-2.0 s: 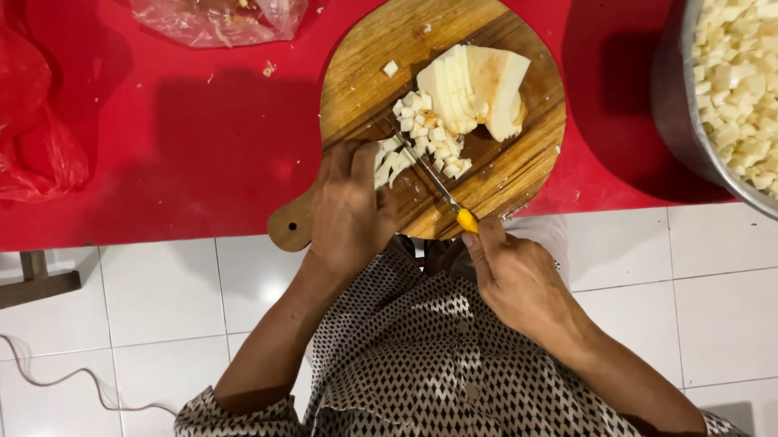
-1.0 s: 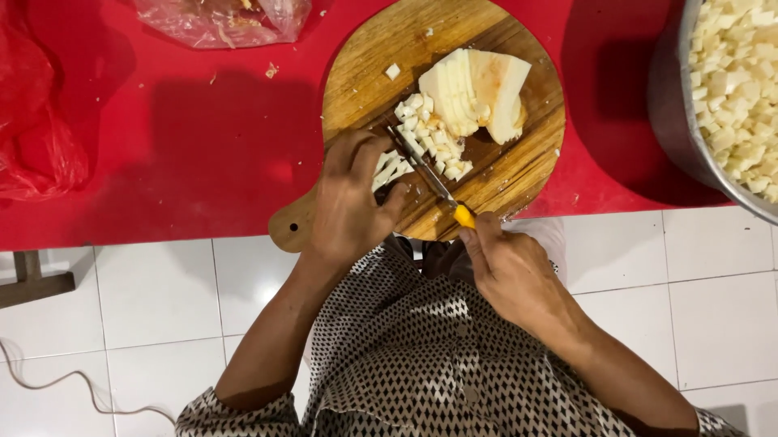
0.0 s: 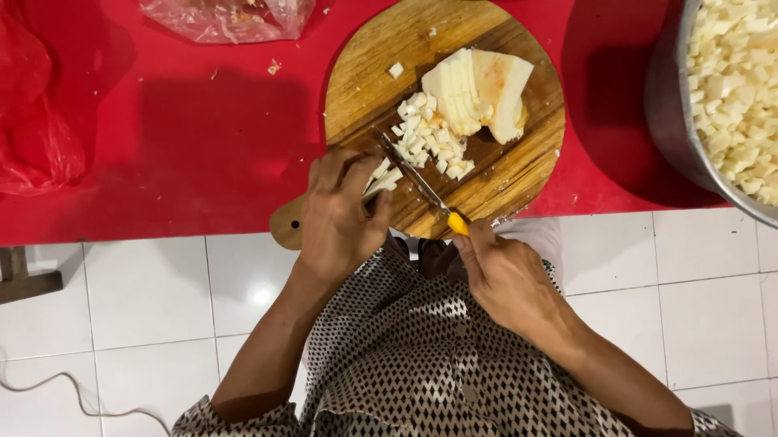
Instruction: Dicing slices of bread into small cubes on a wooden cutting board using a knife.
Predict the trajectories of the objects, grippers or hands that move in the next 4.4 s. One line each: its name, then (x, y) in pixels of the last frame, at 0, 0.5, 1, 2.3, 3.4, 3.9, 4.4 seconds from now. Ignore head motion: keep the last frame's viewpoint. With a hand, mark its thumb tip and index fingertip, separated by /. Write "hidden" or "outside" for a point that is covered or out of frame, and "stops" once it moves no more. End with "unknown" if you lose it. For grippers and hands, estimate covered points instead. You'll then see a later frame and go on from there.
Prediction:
yellow-handled knife: (432, 197) (431, 197) (428, 196) (422, 204) (452, 194) (432, 201) (442, 211)
bunch of bread strips: (381, 178) (384, 176) (382, 175) (370, 202) hidden hidden hidden
left hand: (387, 190)/(379, 162) (378, 186)/(381, 170) (374, 194)/(383, 179) (370, 202)/(361, 191) (382, 178)/(368, 157) (396, 176)/(396, 175) (464, 82)/(452, 68)
right hand: (462, 241)/(465, 246) (461, 242)/(463, 248) (457, 243)/(461, 250) (455, 250)/(457, 258) (474, 244)/(483, 251) (449, 243)/(461, 252) (470, 254)/(478, 248)

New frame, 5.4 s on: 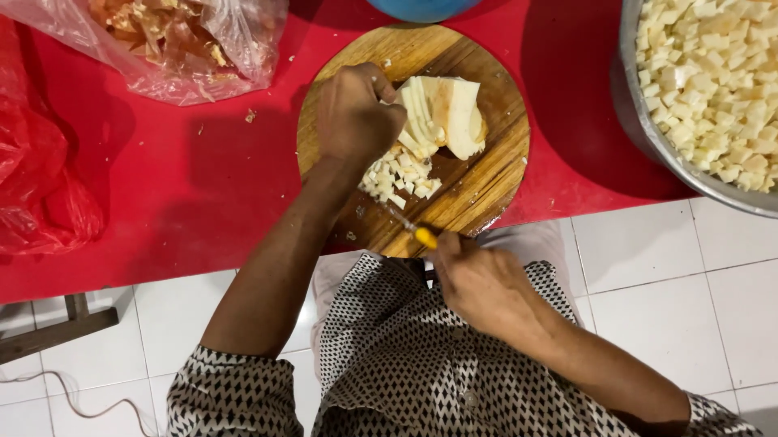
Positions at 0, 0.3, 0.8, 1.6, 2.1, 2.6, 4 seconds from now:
yellow-handled knife: (407, 223) (430, 195) (429, 207) (456, 191) (416, 223) (410, 211) (399, 224)
thin bread slice: (399, 102) (394, 96) (367, 177) (348, 178) (346, 180) (347, 196) (360, 197)
left hand: (381, 118)/(392, 112) (375, 108)/(390, 91) (358, 185)/(354, 163) (342, 173)/(367, 135) (343, 190)/(345, 169) (347, 216)/(347, 181) (357, 207)/(353, 192)
right hand: (444, 251)/(442, 258) (451, 227)/(465, 232) (458, 245)/(470, 228) (493, 245)/(493, 226) (453, 273)/(446, 265) (448, 260)/(439, 236) (442, 287)/(424, 235)

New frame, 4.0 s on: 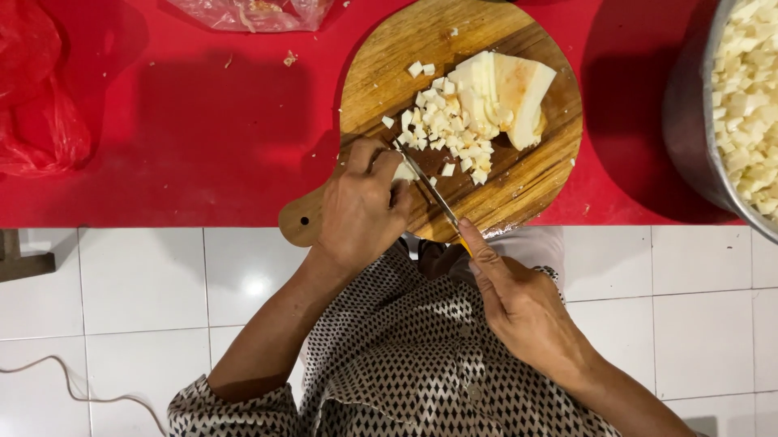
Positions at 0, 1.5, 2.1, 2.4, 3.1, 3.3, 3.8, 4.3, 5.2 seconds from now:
yellow-handled knife: (442, 205) (426, 206) (429, 204) (446, 200) (486, 190) (483, 193) (462, 192) (452, 187) (438, 193)
left hand: (396, 181)/(396, 164) (389, 183)/(386, 169) (382, 189)/(403, 144) (396, 188)/(384, 150) (408, 181)/(411, 168) (417, 191)/(432, 150) (401, 190)/(401, 146) (402, 180)/(391, 140) (395, 172)/(397, 166)
right hand: (476, 276)/(471, 220) (462, 258)/(444, 212) (473, 260)/(446, 220) (486, 257)/(466, 214) (522, 257)/(509, 216) (517, 252)/(503, 209) (504, 250)/(481, 207) (493, 235)/(468, 197) (479, 246)/(458, 205)

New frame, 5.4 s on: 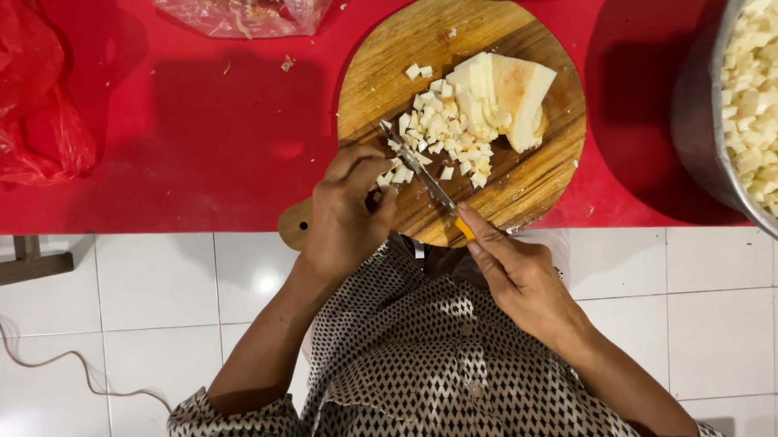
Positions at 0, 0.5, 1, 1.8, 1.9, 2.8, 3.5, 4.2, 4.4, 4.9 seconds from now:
yellow-handled knife: (440, 195) (432, 203) (437, 203) (427, 202) (435, 197) (454, 201) (467, 206) (509, 211) (521, 213) (556, 183)
curved stack of bread slices: (475, 95) (475, 95) (475, 95) (475, 95) (475, 95) (475, 95) (475, 95) (485, 99) (474, 101) (471, 121)
left hand: (391, 188)/(391, 166) (392, 185)/(392, 173) (382, 186)/(381, 175) (383, 184)/(380, 179) (390, 179)/(390, 172) (370, 194)/(365, 170) (414, 218)/(460, 170) (467, 103)/(502, 48) (453, 106)/(494, 44) (436, 141)/(482, 100)
right hand: (480, 251)/(459, 207) (469, 252)/(449, 212) (471, 257)/(452, 218) (464, 254)/(446, 213) (473, 251)/(455, 209) (491, 260)/(473, 221) (493, 258)/(496, 217) (544, 275)/(550, 228) (551, 272)/(557, 224) (578, 256)/(577, 219)

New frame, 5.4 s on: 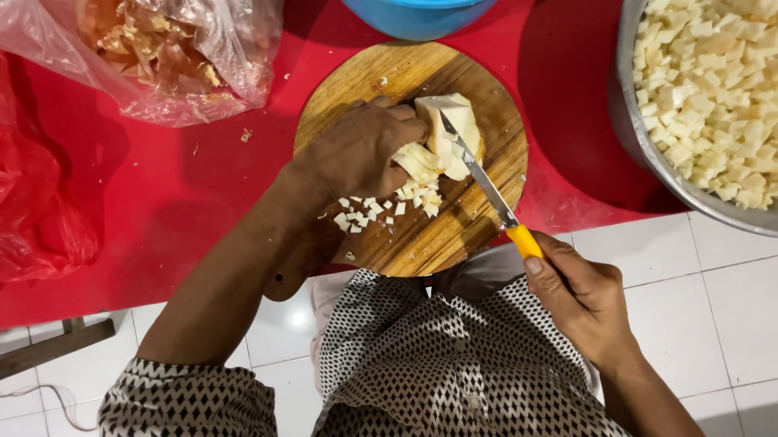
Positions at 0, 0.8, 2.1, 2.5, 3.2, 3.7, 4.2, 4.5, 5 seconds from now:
yellow-handled knife: (497, 202) (389, 249) (457, 210) (466, 221) (478, 219) (479, 213) (446, 239) (441, 243) (434, 236)
curved stack of bread slices: (415, 155) (348, 100) (354, 175) (345, 178) stops
small bread piece: hidden hidden (377, 197) (391, 197) (395, 207) (398, 214) (392, 206) (394, 213) (395, 213)
left hand: (401, 172)/(425, 141) (366, 130)/(338, 122) (371, 211)/(378, 187) (401, 201)/(432, 180) (427, 175)/(468, 139) (382, 183)/(376, 159) (388, 221)/(376, 183) (388, 227)/(384, 205) (386, 224)/(389, 213)
right hand: (530, 270)/(525, 233) (430, 278)/(427, 279) (492, 258)/(485, 251) (486, 263)/(486, 240) (500, 251)/(504, 227) (518, 274)/(513, 222) (490, 299)/(474, 253) (489, 300)/(469, 259) (491, 292)/(466, 257)

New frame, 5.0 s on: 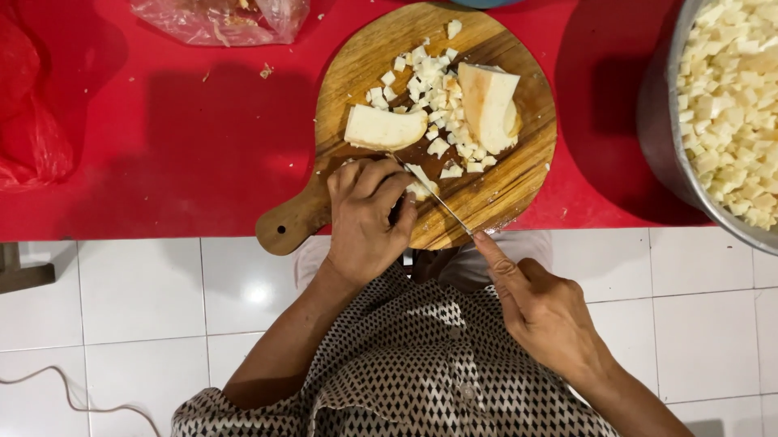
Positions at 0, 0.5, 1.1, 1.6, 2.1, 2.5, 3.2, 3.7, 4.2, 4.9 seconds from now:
yellow-handled knife: (453, 215) (449, 214) (477, 212) (474, 216) (464, 209) (461, 212) (454, 213) (452, 212) (434, 231) (470, 201)
curved stack of bread slices: (385, 127) (385, 127) (385, 127) (385, 127) (385, 127) (385, 127) (385, 127) (385, 127) (404, 127) (400, 124)
left hand: (408, 194)/(413, 183) (407, 195)/(407, 185) (405, 199)/(425, 167) (424, 204)/(425, 167) (430, 194)/(432, 171) (428, 198)/(430, 175) (419, 196)/(425, 180) (421, 195)/(424, 184) (392, 157)/(414, 111) (400, 105)/(412, 95)
right hand: (501, 279)/(486, 239) (498, 275)/(480, 233) (514, 277)/(511, 228) (501, 287)/(503, 238) (496, 277)/(482, 228) (500, 281)/(483, 236) (493, 276)/(478, 233) (490, 273)/(471, 230) (485, 288)/(463, 241) (507, 256)/(496, 210)

